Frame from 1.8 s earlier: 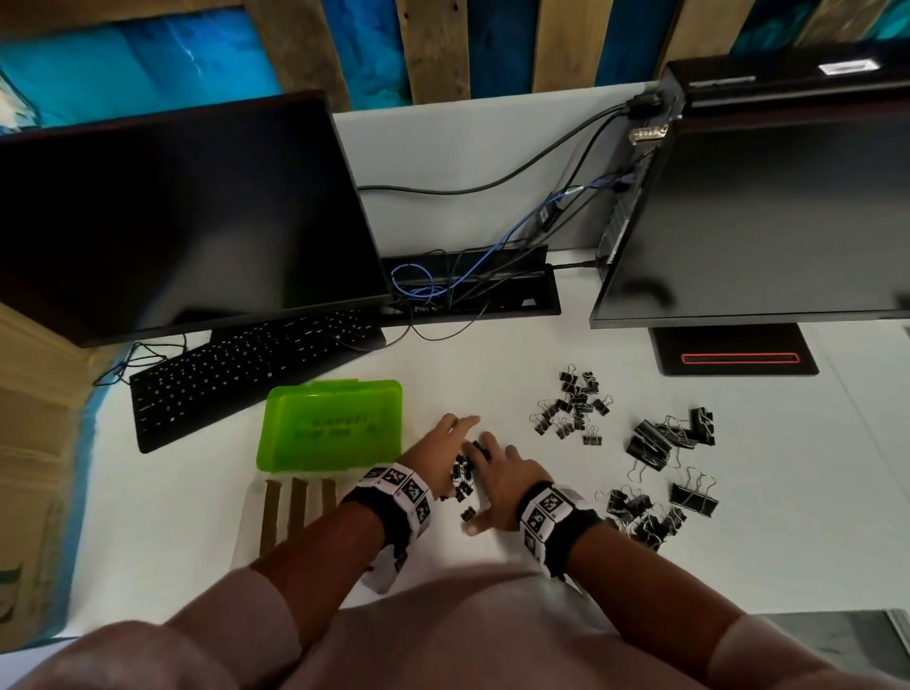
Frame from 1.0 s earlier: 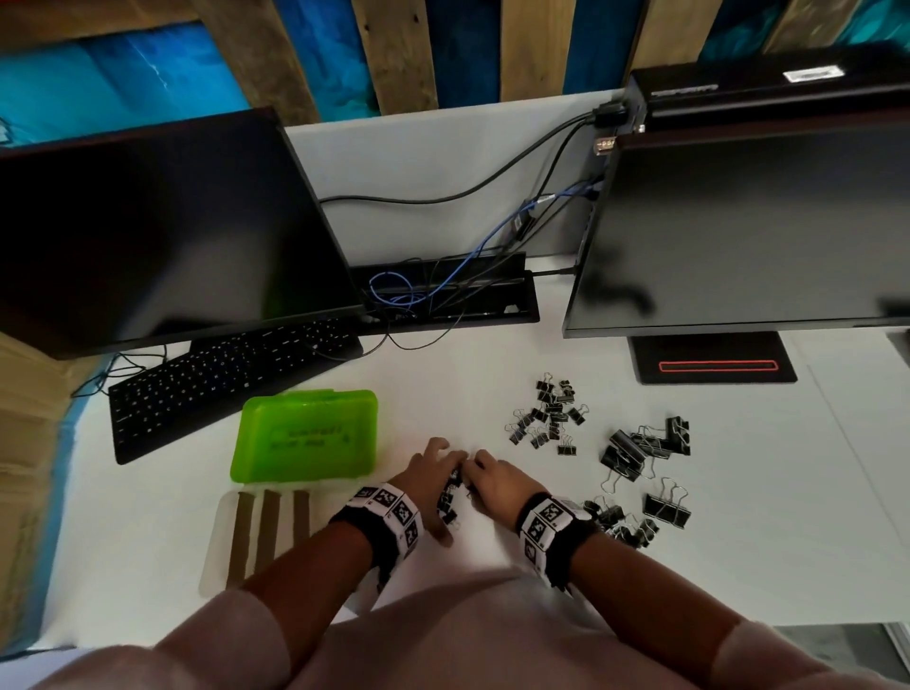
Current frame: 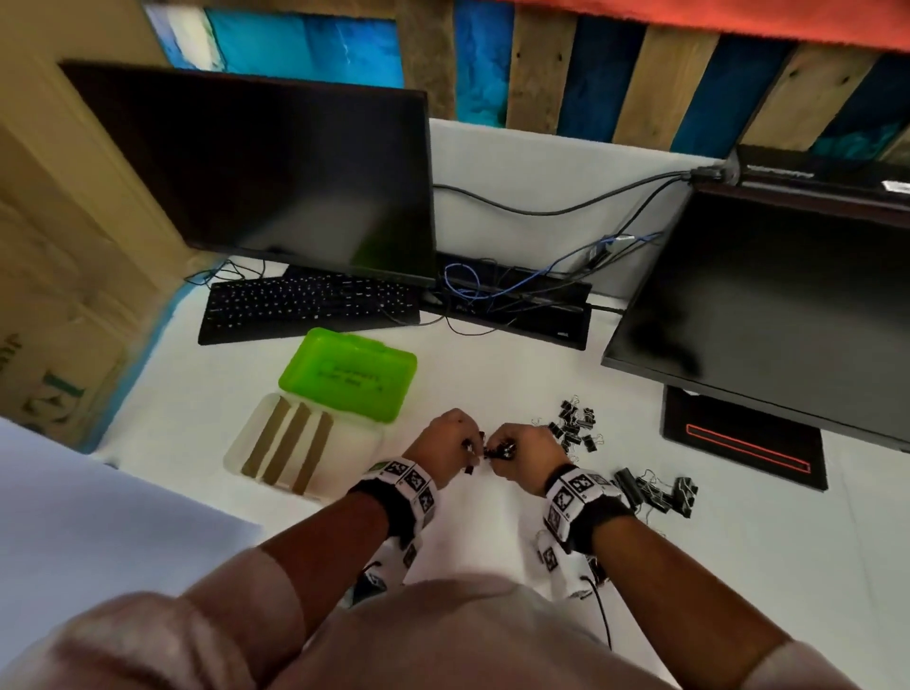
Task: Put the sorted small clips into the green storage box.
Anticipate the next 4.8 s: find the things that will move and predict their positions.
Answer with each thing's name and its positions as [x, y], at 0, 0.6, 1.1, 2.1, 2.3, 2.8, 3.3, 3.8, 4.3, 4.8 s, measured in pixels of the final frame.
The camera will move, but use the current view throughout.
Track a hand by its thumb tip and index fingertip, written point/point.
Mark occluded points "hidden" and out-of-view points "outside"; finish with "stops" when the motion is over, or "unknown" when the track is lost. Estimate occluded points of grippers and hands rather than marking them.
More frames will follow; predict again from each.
bunch of tiny black binder clips: [488, 451] [380, 399] [257, 394] [257, 420] [254, 425] stops
left hand: [466, 460]/[479, 455] [366, 422]/[372, 418] [230, 423]/[239, 416] [253, 440]/[250, 412] [251, 445]/[246, 412] [226, 439]/[244, 416] [355, 427]/[372, 422] [408, 437]/[432, 437] [409, 438]/[436, 437] [425, 467]/[440, 439]
right hand: [495, 465]/[488, 454] [381, 407]/[379, 394] [263, 396]/[258, 386] [255, 406]/[247, 412] [256, 407]/[242, 409] [259, 397]/[238, 394] [435, 396]/[411, 397] [462, 475]/[466, 435] [469, 463]/[473, 460] [471, 473]/[468, 470]

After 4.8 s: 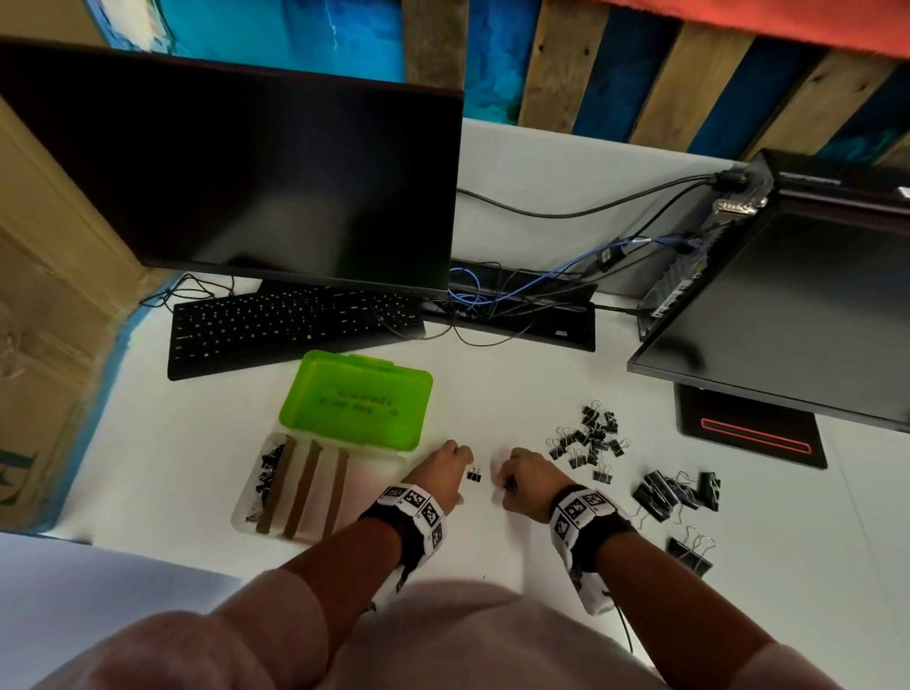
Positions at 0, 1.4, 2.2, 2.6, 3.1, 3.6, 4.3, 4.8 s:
bunch of small black binder clips: [590, 438] [590, 438] [590, 438] [581, 441] [568, 442] [511, 462] [493, 480] [483, 470]
left hand: [457, 494]/[468, 461] [238, 522]/[234, 486] [357, 451]/[395, 433] [484, 445]/[497, 434] [539, 482]/[538, 403] [504, 463]/[499, 439] [469, 502]/[473, 476] [454, 481]/[465, 470]
right hand: [510, 497]/[505, 492] [249, 496]/[235, 491] [430, 448]/[416, 448] [580, 457]/[587, 411] [583, 474]/[571, 420] [527, 475]/[505, 450] [512, 492]/[499, 481] [501, 478]/[489, 465]

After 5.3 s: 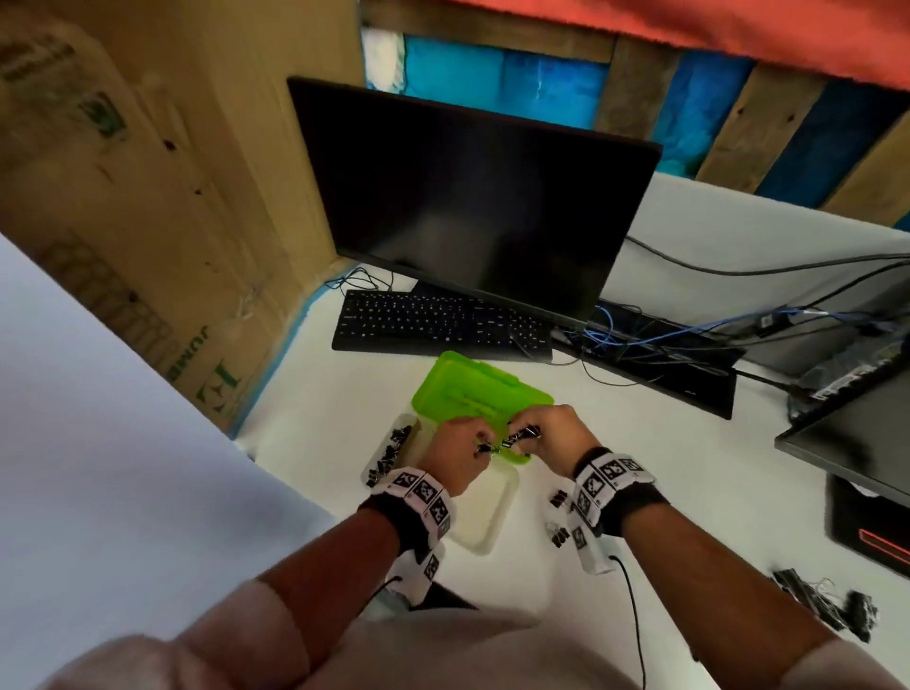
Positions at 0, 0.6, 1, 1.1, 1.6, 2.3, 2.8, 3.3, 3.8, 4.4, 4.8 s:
bunch of small black binder clips: [509, 440] [403, 452] stops
left hand: [489, 452]/[494, 439] [397, 471]/[401, 460] [404, 472]/[403, 462] [403, 476]/[402, 462] [400, 474]/[402, 456] [412, 482]/[417, 477] [413, 487]/[409, 481] [401, 491]/[407, 479] [394, 489]/[400, 476] [456, 453]/[450, 445] [560, 540]/[566, 495]
right hand: [516, 450]/[508, 434] [417, 442]/[401, 445] [417, 450]/[399, 447] [420, 452]/[396, 449] [440, 439]/[406, 436] [444, 435]/[438, 435] [436, 437]/[433, 443] [434, 444]/[433, 445] [431, 443]/[428, 445] [503, 427]/[483, 412] [596, 510]/[577, 470]

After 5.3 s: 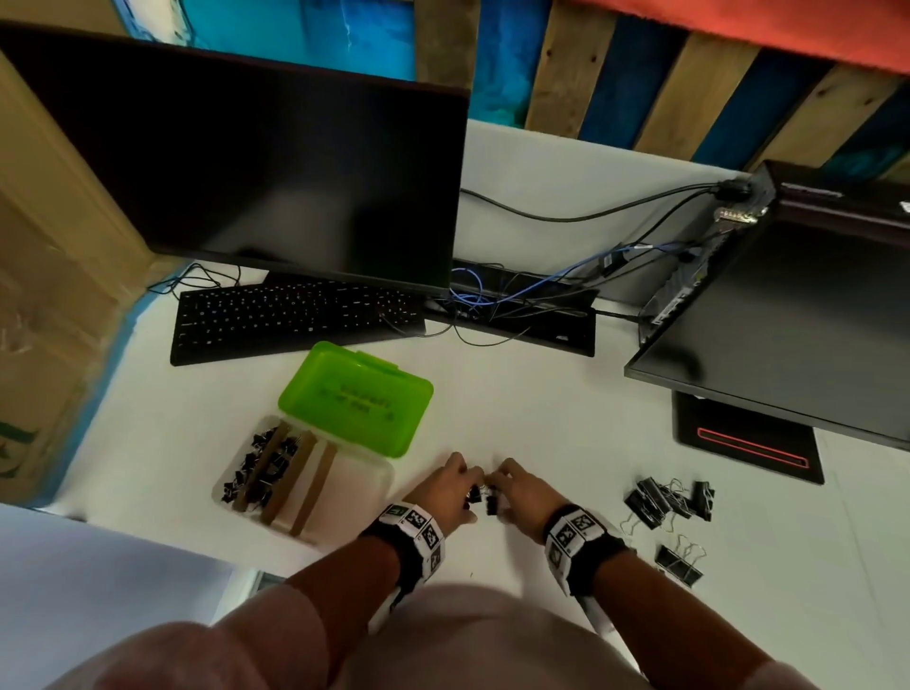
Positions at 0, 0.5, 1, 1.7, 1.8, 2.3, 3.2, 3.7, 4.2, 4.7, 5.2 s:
bunch of medium black binder clips: hidden [638, 569] [638, 569] [638, 569] [638, 569] [638, 569] [638, 569] [638, 569] [638, 569] [630, 565] [590, 528]
left hand: [472, 516]/[479, 483] [468, 533]/[463, 490] [452, 532]/[453, 504] [421, 485]/[429, 481] [393, 467]/[398, 460] [243, 481]/[254, 472] [262, 490]/[262, 465] [373, 449]/[382, 447] [567, 565]/[588, 494] [601, 583]/[605, 553] [542, 534]/[549, 514]
right hand: [506, 512]/[486, 477] [474, 531]/[472, 489] [464, 520]/[464, 497] [454, 472]/[450, 459] [424, 449]/[420, 437] [272, 453]/[262, 446] [284, 439]/[264, 440] [405, 440]/[383, 433] [650, 532]/[637, 519] [606, 590]/[618, 544] [588, 553]/[594, 522]

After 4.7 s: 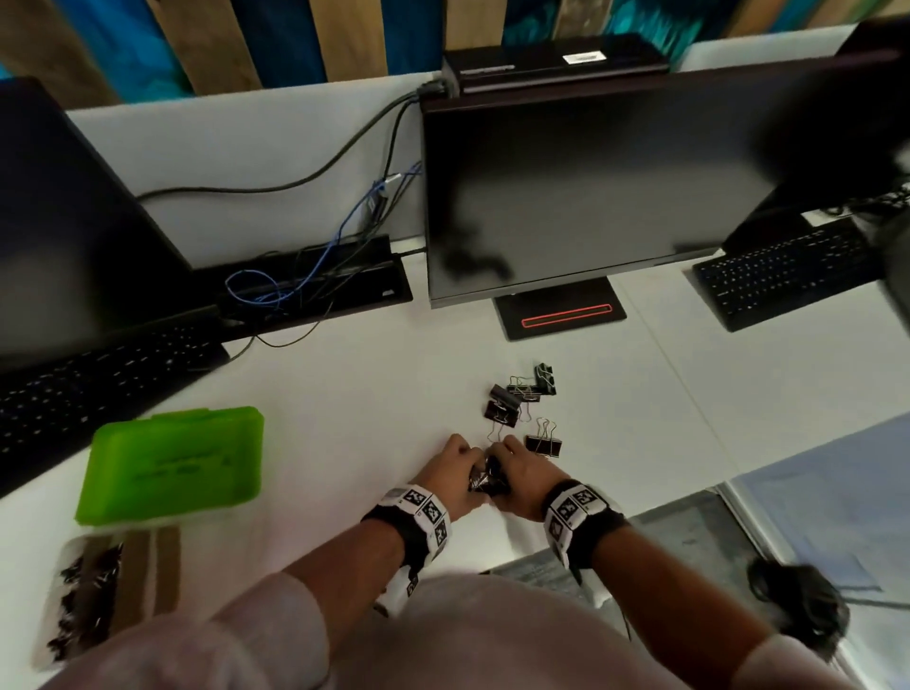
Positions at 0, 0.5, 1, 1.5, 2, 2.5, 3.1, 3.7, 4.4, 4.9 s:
bunch of medium black binder clips: [488, 475] [443, 463] [314, 462] [97, 601] [107, 625] [125, 606] [136, 592] [143, 587] stops
left hand: [485, 498]/[480, 470] [419, 488]/[418, 467] [319, 490]/[311, 465] [141, 625]/[121, 604] [130, 638]/[118, 612] [140, 627]/[109, 606] [124, 613]/[127, 586] [315, 499]/[317, 480] [425, 500]/[432, 439] [421, 490]/[427, 480]
right hand: [492, 500]/[490, 455] [464, 480]/[458, 451] [341, 459]/[327, 436] [126, 575]/[107, 554] [151, 580]/[115, 596] [148, 557]/[134, 572] [154, 561]/[136, 580] [424, 498]/[411, 457] [489, 488]/[467, 487] [491, 478]/[479, 465]

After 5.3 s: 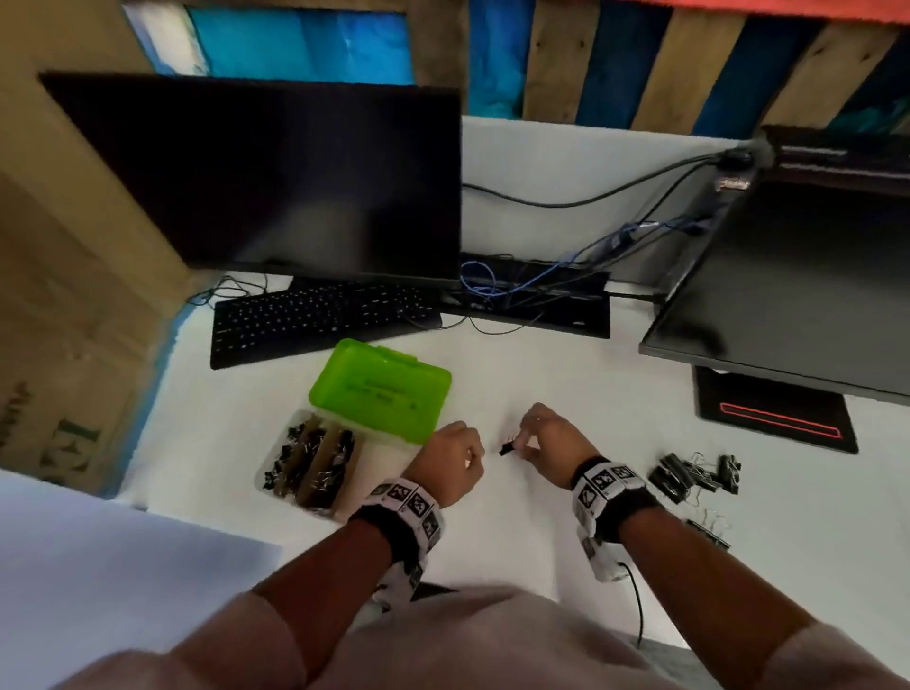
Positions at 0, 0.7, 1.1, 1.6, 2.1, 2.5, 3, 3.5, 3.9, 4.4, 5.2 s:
bunch of large black binder clips: [695, 481] [695, 481] [695, 481] [695, 481] [695, 481] [695, 481] [664, 498] [611, 480] [580, 483] [621, 493] [427, 453]
left hand: [473, 464]/[478, 464] [318, 491]/[324, 467] [332, 469]/[330, 479] [367, 437]/[366, 442] [554, 453]/[559, 445] [629, 503]/[663, 449] [642, 503]/[661, 470] [581, 476]/[597, 462] [552, 477]/[558, 452] [576, 488]/[591, 443] [408, 472]/[401, 426]
right hand: [524, 454]/[519, 452] [339, 443]/[332, 447] [345, 447]/[338, 449] [411, 438]/[391, 428] [612, 470]/[629, 418] [707, 555]/[720, 472] [703, 547]/[673, 472] [630, 498]/[613, 463] [615, 485]/[613, 484] [670, 491]/[668, 490] [435, 434]/[436, 432]

